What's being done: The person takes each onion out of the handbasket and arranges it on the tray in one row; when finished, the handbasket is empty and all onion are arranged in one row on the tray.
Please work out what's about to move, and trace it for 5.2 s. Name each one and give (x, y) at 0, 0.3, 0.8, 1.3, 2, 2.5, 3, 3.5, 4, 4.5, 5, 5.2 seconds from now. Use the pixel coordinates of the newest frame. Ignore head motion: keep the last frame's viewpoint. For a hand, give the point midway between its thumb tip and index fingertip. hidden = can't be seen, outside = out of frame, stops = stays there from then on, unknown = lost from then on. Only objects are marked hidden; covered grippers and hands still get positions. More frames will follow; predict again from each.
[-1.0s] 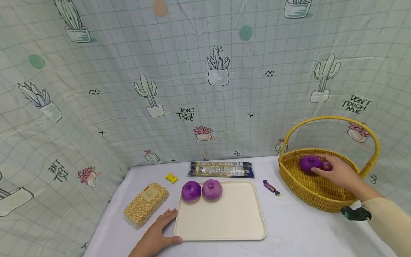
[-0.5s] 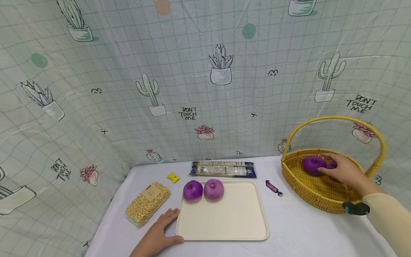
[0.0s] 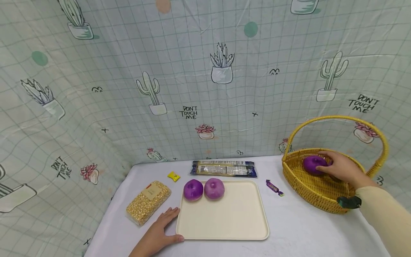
dark purple onion: (315, 165) (315, 164) (313, 164) (311, 167) (309, 169) (309, 169) (309, 168) (309, 167) (309, 168) (309, 170) (305, 172) (301, 174)
right hand: (316, 159) (313, 160) (311, 161) (308, 165) (307, 168) (306, 168) (307, 165) (307, 165) (306, 166) (306, 168) (301, 171) (298, 172)

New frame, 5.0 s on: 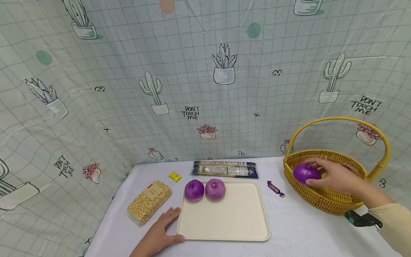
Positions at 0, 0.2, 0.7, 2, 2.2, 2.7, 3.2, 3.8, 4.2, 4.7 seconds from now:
dark purple onion: (306, 173) (303, 175) (296, 178) (266, 189) (262, 189) (252, 190) (243, 189) (238, 189) stops
right hand: (303, 172) (299, 173) (292, 176) (264, 188) (260, 188) (251, 189) (242, 187) (237, 186) stops

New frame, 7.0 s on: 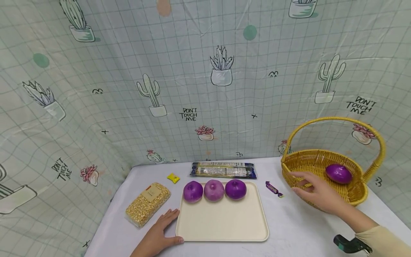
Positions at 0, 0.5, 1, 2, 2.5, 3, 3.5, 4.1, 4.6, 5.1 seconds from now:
dark purple onion: (338, 174) (338, 174) (338, 174) hidden hidden (328, 174) (327, 175) (327, 176) (327, 177) (324, 178)
right hand: (290, 180) (307, 170) (322, 165) unknown

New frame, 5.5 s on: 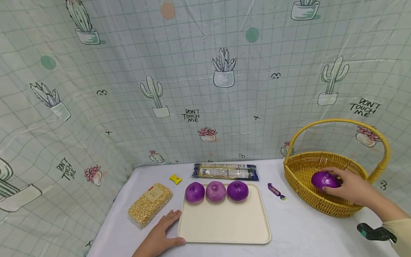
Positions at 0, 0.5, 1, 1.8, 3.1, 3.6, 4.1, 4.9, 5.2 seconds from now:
dark purple onion: (325, 181) (318, 183) (307, 187) (280, 202) (228, 214) (213, 214) (201, 215) (193, 215) (193, 215)
right hand: (322, 179) (314, 182) (302, 187) (276, 201) (226, 213) (213, 212) (201, 212) (194, 212) (194, 213)

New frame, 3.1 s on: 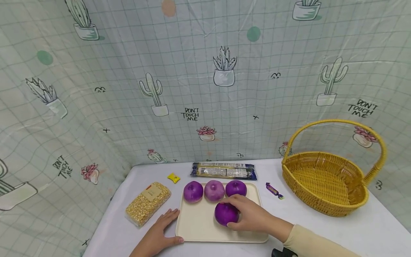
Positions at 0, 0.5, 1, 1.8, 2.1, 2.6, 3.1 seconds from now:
dark purple onion: (227, 213) (212, 214) (199, 215) (192, 214) stops
right hand: (224, 212) (212, 211) (200, 212) (193, 212) stops

